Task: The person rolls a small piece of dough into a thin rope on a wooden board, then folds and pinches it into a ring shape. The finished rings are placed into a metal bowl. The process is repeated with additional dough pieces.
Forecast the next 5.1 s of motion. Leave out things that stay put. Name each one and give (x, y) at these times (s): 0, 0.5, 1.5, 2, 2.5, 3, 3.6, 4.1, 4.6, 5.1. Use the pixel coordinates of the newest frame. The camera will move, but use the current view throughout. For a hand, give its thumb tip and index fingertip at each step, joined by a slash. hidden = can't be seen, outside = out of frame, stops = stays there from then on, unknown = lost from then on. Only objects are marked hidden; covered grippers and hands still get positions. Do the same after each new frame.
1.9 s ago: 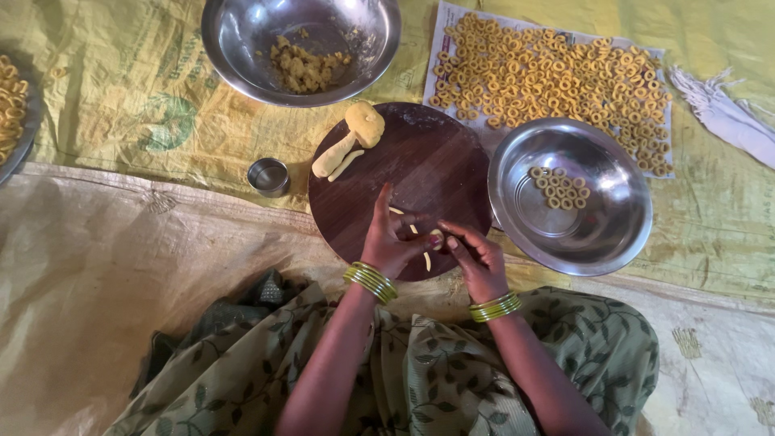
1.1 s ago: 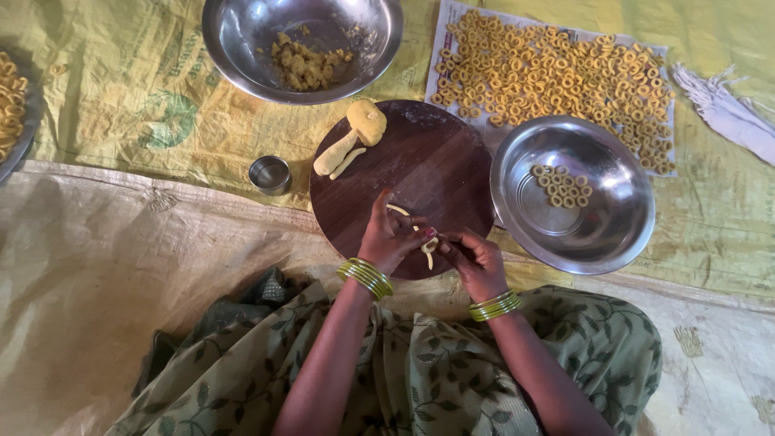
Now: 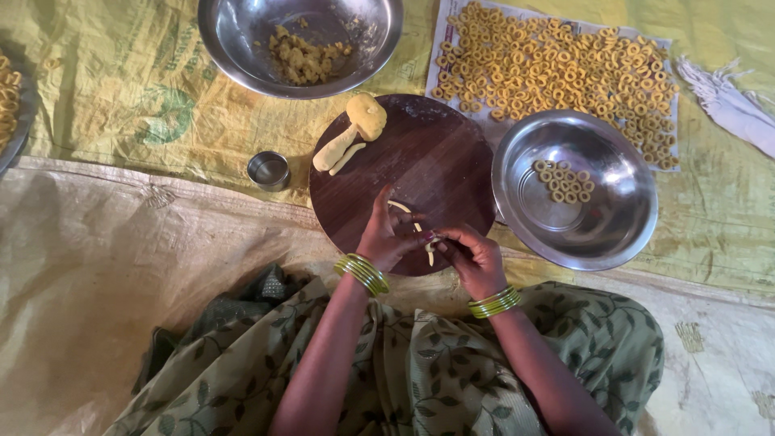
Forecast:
small dough ring: (432, 243) (429, 243) (432, 229) (427, 226) (423, 227) (432, 230) (439, 231) (441, 233) (434, 230) (436, 227)
left hand: (425, 234)/(386, 184) (422, 237)/(384, 183) (429, 232)/(410, 189) (425, 228)/(399, 184) (420, 226)/(390, 183) (429, 227)/(398, 191) (439, 235)/(417, 192) (436, 235)/(399, 187) (425, 229)/(407, 201) (423, 228)/(409, 197)
right hand: (439, 246)/(435, 234) (438, 246)/(434, 233) (441, 236)/(440, 228) (434, 235)/(432, 221) (437, 234)/(430, 229) (442, 233)/(438, 225) (444, 242)/(442, 225) (449, 241)/(446, 232) (447, 245)/(449, 231) (448, 234)/(446, 218)

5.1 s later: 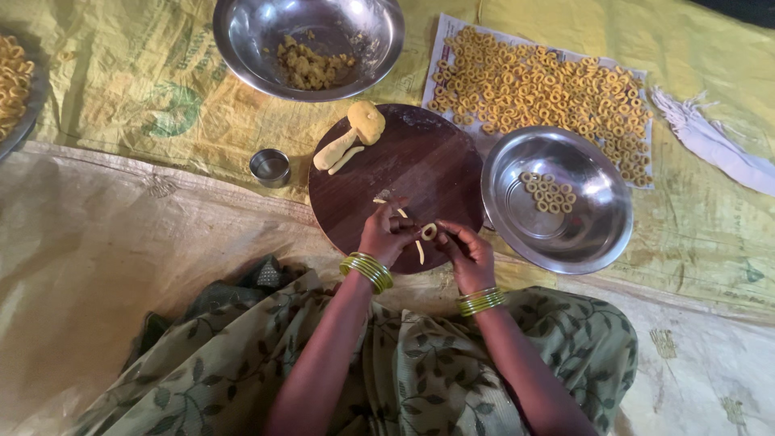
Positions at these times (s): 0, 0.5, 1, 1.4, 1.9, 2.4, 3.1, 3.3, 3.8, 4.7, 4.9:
left hand: (417, 231)/(404, 203) (421, 233)/(407, 200) (426, 234)/(409, 193) (424, 227)/(401, 193) (426, 226)/(402, 187) (424, 231)/(409, 187) (425, 237)/(405, 200) (424, 231)/(396, 191) (423, 239)/(400, 193) (411, 230)/(394, 213) (418, 234)/(396, 203)

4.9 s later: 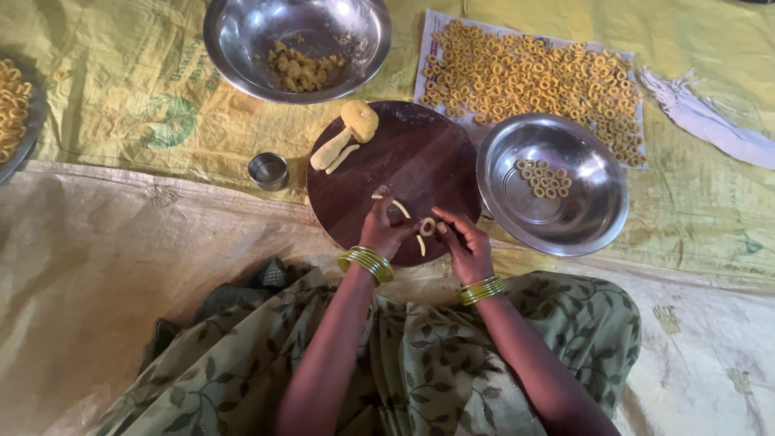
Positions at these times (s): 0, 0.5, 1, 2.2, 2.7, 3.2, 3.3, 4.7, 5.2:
small dough ring: (427, 226) (424, 227) (424, 222) (423, 227) (382, 226) stops
thin dough rope: (407, 214) (407, 214) (407, 214) (407, 214) (407, 214) (404, 210) (395, 213) (410, 211) (412, 229)
left hand: (418, 221)/(395, 193) (422, 226)/(391, 183) (415, 219)/(403, 199) (416, 224)/(391, 207) (375, 231)/(375, 213) (372, 230)/(375, 221) (392, 231)/(392, 234) (411, 226)/(413, 214) (398, 241)/(397, 191)
right hand: (440, 227)/(436, 213) (440, 227)/(437, 216) (442, 221)/(437, 210) (436, 231)/(430, 221) (440, 248)/(424, 241) (427, 244)/(422, 237) (427, 236)/(426, 226) stops

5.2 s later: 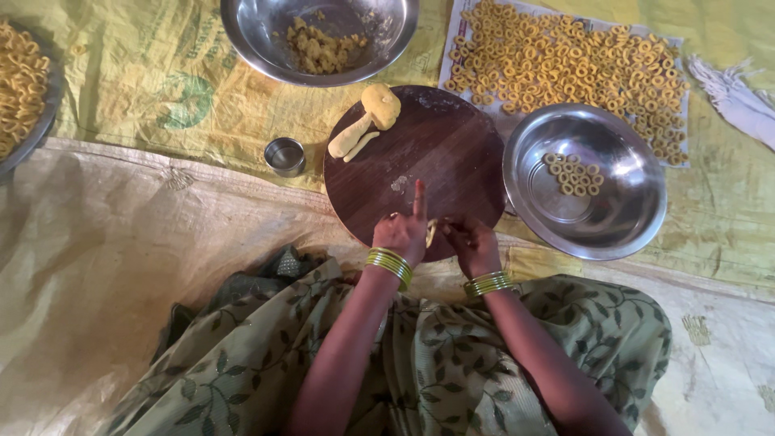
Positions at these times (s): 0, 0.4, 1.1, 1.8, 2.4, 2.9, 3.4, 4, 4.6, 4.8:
left hand: (413, 234)/(414, 181) (415, 232)/(421, 177) (420, 231)/(380, 188) (426, 229)/(397, 187) (429, 221)/(403, 196) (416, 221)/(398, 189) (414, 215)/(401, 196) (424, 215)/(409, 205) (431, 216)/(400, 190) (429, 219)/(397, 189)
right hand: (446, 229)/(444, 221) (438, 235)/(434, 221) (449, 226)/(463, 189) (440, 234)/(440, 220) stops

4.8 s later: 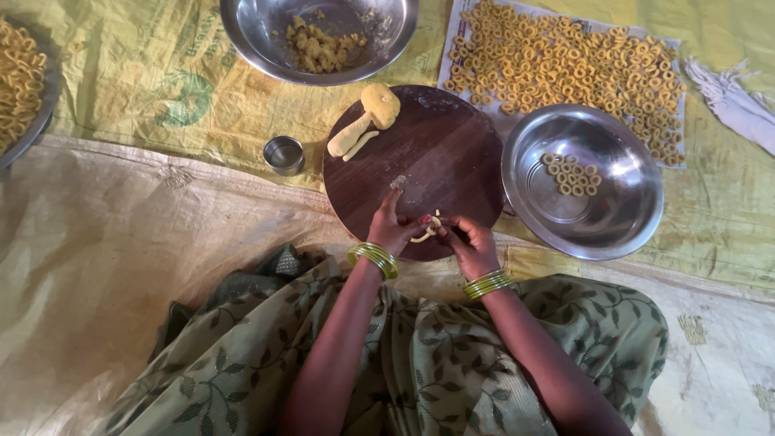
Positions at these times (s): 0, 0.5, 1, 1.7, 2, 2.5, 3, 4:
small dough ring: (432, 225) (429, 227) (406, 218) (395, 232) hidden hidden hidden hidden
thin dough rope: (425, 237) (425, 237) (416, 223) (450, 221) (445, 231) (432, 236) (436, 214) (449, 204)
left hand: (428, 221)/(397, 190) (426, 221)/(396, 179) (398, 210)/(376, 185) (382, 222)/(383, 210) (431, 225)/(425, 237) (419, 211)/(424, 209) (415, 212)/(415, 206) (420, 212)/(415, 206)
right hand: (440, 231)/(437, 220) (438, 232)/(435, 221) (414, 250)/(413, 233) (466, 211)/(466, 205) (460, 217)/(457, 208) (450, 224)/(444, 218) (444, 225)/(441, 220) (446, 220)/(444, 212)

